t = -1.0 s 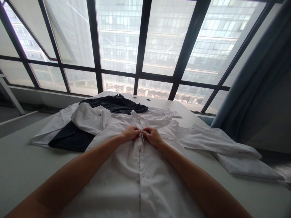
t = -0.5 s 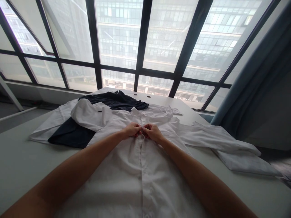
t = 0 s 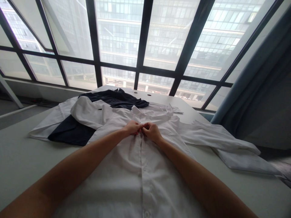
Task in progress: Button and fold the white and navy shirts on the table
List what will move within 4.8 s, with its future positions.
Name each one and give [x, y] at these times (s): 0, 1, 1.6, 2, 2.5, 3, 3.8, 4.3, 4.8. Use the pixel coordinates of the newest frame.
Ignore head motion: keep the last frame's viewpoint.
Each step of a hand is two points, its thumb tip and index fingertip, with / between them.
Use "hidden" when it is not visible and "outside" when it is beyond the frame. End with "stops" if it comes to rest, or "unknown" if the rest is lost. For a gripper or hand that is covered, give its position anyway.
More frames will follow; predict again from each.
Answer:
left hand: [146, 125]/[141, 130] [142, 127]/[140, 131] [144, 126]/[141, 129] [142, 127]/[141, 129] [141, 125]/[140, 125] [139, 125]/[139, 120] [141, 119]/[141, 116] [142, 127]/[142, 129] [144, 133]/[142, 132]
right hand: [141, 128]/[142, 129] [142, 126]/[143, 128] [145, 126]/[146, 130] [144, 126]/[145, 131] [143, 127]/[142, 127] [146, 124]/[150, 120] [146, 121]/[147, 122] [145, 132]/[146, 135] [146, 133]/[145, 135]

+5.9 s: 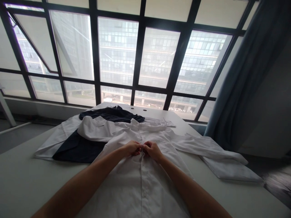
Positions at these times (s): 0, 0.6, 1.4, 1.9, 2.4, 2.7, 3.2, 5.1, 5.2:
left hand: [144, 146]/[142, 149] [144, 146]/[143, 149] [144, 144]/[142, 148] [143, 144]/[142, 148] [142, 144]/[142, 148] [143, 145]/[142, 148] [143, 145]/[142, 149] [139, 149]/[136, 152] [139, 150]/[136, 153]

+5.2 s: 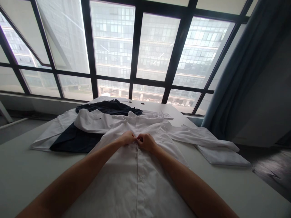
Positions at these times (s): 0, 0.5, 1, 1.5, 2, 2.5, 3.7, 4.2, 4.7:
left hand: [136, 140]/[133, 143] [138, 139]/[134, 143] [140, 139]/[135, 143] [138, 137]/[137, 140] [138, 137]/[137, 140] [138, 140]/[134, 141] [140, 135]/[136, 137] stops
right hand: [137, 141]/[137, 141] [139, 140]/[138, 140] [139, 140]/[137, 140] [139, 138]/[139, 139] [140, 139]/[139, 139] [140, 141]/[138, 140] [141, 135]/[140, 135] stops

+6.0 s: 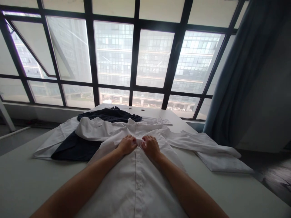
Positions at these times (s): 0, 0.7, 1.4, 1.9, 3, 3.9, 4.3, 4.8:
white button-up shirt: [136, 160] [137, 166] [139, 155] [141, 160] [137, 167] [135, 166] [135, 165] [137, 164]
left hand: [136, 144]/[136, 142] [137, 145]/[134, 141] [138, 140]/[135, 130] [140, 163]/[138, 150] [136, 189]/[137, 180] [132, 214]/[128, 205] outside/[131, 203] [135, 209]/[132, 210]
right hand: [142, 143]/[142, 140] [139, 145]/[144, 140] [142, 135]/[147, 130] [143, 158]/[145, 148] [143, 179]/[145, 177] [145, 201]/[146, 203] [142, 178]/[149, 179] [148, 206]/[148, 205]

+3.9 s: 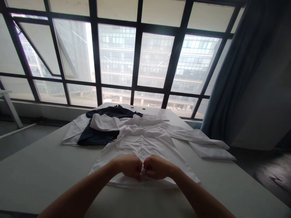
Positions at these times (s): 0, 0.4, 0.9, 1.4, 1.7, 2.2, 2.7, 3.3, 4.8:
left hand: [140, 181]/[137, 177] [139, 184]/[139, 175] [143, 177]/[141, 179] [140, 186]/[142, 180] [140, 177]/[140, 179] [140, 180]/[140, 183] [144, 181]/[143, 177] [140, 164]/[141, 163] [135, 115]/[136, 115]
right hand: [150, 173]/[150, 174] [148, 156]/[153, 158] [152, 175]/[153, 175] [150, 163]/[151, 162] [149, 164]/[151, 163] [149, 165]/[151, 164] [149, 166]/[148, 163] [148, 164]/[146, 161] [148, 156]/[146, 145]

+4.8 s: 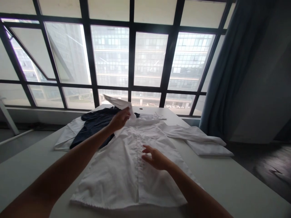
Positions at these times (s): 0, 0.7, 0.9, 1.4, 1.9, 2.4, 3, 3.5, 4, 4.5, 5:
white button-up shirt: [138, 153] [137, 153] [137, 154] [138, 154] [137, 151] [138, 144] [136, 145] [137, 143] [136, 146] [136, 150] [135, 149]
left hand: [128, 116]/[129, 115] [121, 134]/[115, 127] [117, 128]/[115, 124] [114, 131]/[113, 131] [119, 119]/[116, 119] [124, 117]/[122, 119] [123, 119]/[119, 120] [122, 115]/[121, 113] unknown
right hand: [143, 157]/[141, 145] [150, 142]/[148, 136] [153, 131]/[150, 128] [151, 175]/[150, 168] [151, 150]/[152, 145] [151, 147]/[153, 147] [154, 147]/[154, 147] [154, 148]/[153, 146] [154, 147]/[154, 146] [155, 156]/[155, 154] [142, 163]/[139, 148]

